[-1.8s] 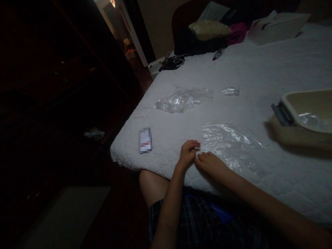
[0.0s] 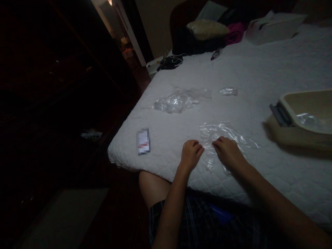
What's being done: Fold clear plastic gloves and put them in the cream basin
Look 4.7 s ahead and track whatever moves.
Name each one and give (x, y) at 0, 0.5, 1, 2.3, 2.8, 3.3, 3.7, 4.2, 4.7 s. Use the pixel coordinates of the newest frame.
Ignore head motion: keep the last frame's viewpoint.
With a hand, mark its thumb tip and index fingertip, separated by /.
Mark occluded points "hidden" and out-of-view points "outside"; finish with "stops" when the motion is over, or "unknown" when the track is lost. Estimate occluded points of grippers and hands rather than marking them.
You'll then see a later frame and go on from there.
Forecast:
left hand: (204, 149)/(202, 148) (204, 154)/(206, 151) (205, 157)/(209, 153) (206, 157)/(210, 154) (205, 157)/(210, 153) (214, 159)/(216, 155) (215, 160)/(217, 156) stops
right hand: (215, 145)/(213, 146) (218, 158)/(212, 154) (217, 160)/(210, 158) (213, 138)/(210, 138) (228, 152)/(223, 150) (230, 165)/(221, 161) (233, 163)/(224, 159) (227, 153)/(224, 154) (225, 148)/(222, 144)

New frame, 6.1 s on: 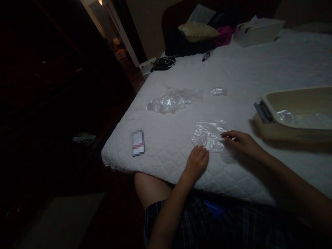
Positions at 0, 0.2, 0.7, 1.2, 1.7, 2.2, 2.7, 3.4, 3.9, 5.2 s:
clear plastic glove: (213, 137) (214, 137) (215, 137) (214, 136) (214, 135) (214, 135) (215, 135) (216, 135) stops
left hand: (207, 158)/(210, 153) (206, 157)/(209, 153) (215, 158)/(217, 153) (216, 160)/(218, 155) (216, 160)/(219, 155) (213, 159)/(216, 153) (214, 159)/(216, 152) (213, 159)/(216, 152) (212, 158)/(217, 151) (244, 144)/(244, 143)
right hand: (225, 138)/(221, 137) (235, 150)/(231, 147) (233, 157)/(227, 152) (225, 147)/(226, 146) (218, 145)/(217, 144) (219, 148)/(215, 145) (219, 148)/(214, 145) (220, 146)/(216, 142) (251, 136)/(249, 134) (241, 143)/(239, 135)

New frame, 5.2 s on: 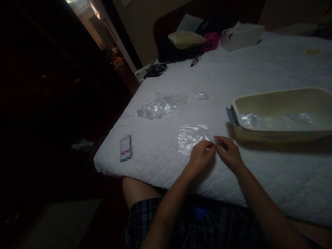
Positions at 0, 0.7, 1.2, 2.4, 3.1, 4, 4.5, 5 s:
left hand: (214, 147)/(215, 146) (214, 154)/(215, 154) (212, 153)/(214, 153) (209, 157)/(210, 154) (211, 160)/(209, 158) (207, 161)/(207, 156) (207, 163)/(208, 158) (208, 165)/(209, 158)
right hand: (216, 145)/(214, 138) (219, 150)/(214, 143) (217, 149)/(214, 146) (211, 146)/(212, 141) (209, 145)/(210, 144) (213, 149)/(206, 147) (209, 147)/(209, 148) (205, 147)/(210, 149)

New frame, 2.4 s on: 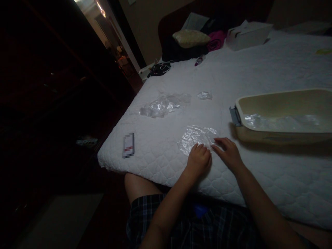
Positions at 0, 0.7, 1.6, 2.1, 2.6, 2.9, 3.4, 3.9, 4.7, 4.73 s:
clear plastic glove: (197, 138) (195, 139) (194, 139) (195, 140) (196, 140) (196, 140) (197, 138) (197, 144) (197, 146) (197, 147)
left hand: (210, 156)/(211, 153) (212, 159)/(211, 157) (208, 160)/(209, 156) (208, 163)/(209, 157) (209, 164)/(210, 157) (208, 162)/(210, 157) (206, 152)/(204, 148) (181, 147)/(182, 144) (184, 139)/(184, 138) (184, 139)/(184, 138)
right hand: (213, 146)/(214, 140) (211, 145)/(212, 143) (214, 149)/(208, 146) (211, 147)/(211, 148) (206, 146)/(212, 148) (207, 145)/(211, 144) (209, 146)/(213, 146) (213, 143)/(213, 141) (210, 134)/(209, 133) (210, 134)/(209, 133)

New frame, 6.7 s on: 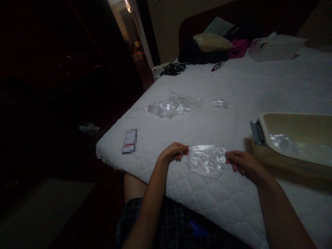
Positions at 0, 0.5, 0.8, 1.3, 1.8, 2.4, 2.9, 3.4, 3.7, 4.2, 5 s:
clear plastic glove: (206, 159) (205, 160) (205, 160) (205, 160) (200, 159) (197, 161) (202, 162) (203, 162) (203, 165) (198, 161) (204, 160)
left hand: (189, 147)/(188, 152) (190, 153)/(190, 151) (191, 155)/(190, 150) (187, 154)/(189, 150) (184, 156)/(189, 154) (190, 161)/(192, 153) (190, 162)/(189, 160) (197, 177)/(197, 161) (196, 176)/(195, 161) (193, 177)/(193, 161) (193, 176)/(191, 161)
right hand: (226, 153)/(226, 159) (223, 157)/(223, 156) (221, 158)/(223, 157) (222, 157)/(224, 155) (214, 163)/(204, 154) (205, 164)/(200, 160) (204, 175)/(199, 169) (203, 177)/(198, 168) (215, 170)/(214, 158) (200, 176)/(202, 159) (202, 176)/(197, 167)

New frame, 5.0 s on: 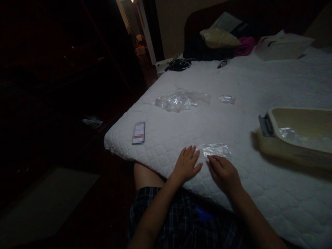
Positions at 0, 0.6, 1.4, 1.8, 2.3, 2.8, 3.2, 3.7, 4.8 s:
clear plastic glove: (214, 150) (208, 153) (209, 156) (210, 151) (209, 145) (208, 145) (206, 145) (207, 146) (209, 144)
left hand: (202, 165)/(200, 152) (197, 170)/(201, 166) (203, 156)/(204, 152) (204, 155)/(204, 154) (203, 147)/(202, 153) (202, 147)/(201, 152) (202, 146)/(202, 152) (202, 151)/(206, 146) (205, 145)/(203, 145)
right hand: (211, 165)/(206, 157) (218, 159)/(211, 151) (217, 160)/(212, 155) (216, 159)/(213, 154) (214, 150)/(216, 149) (216, 148)/(217, 144) (205, 157)/(203, 145) (206, 158)/(205, 144) (229, 144)/(224, 143)

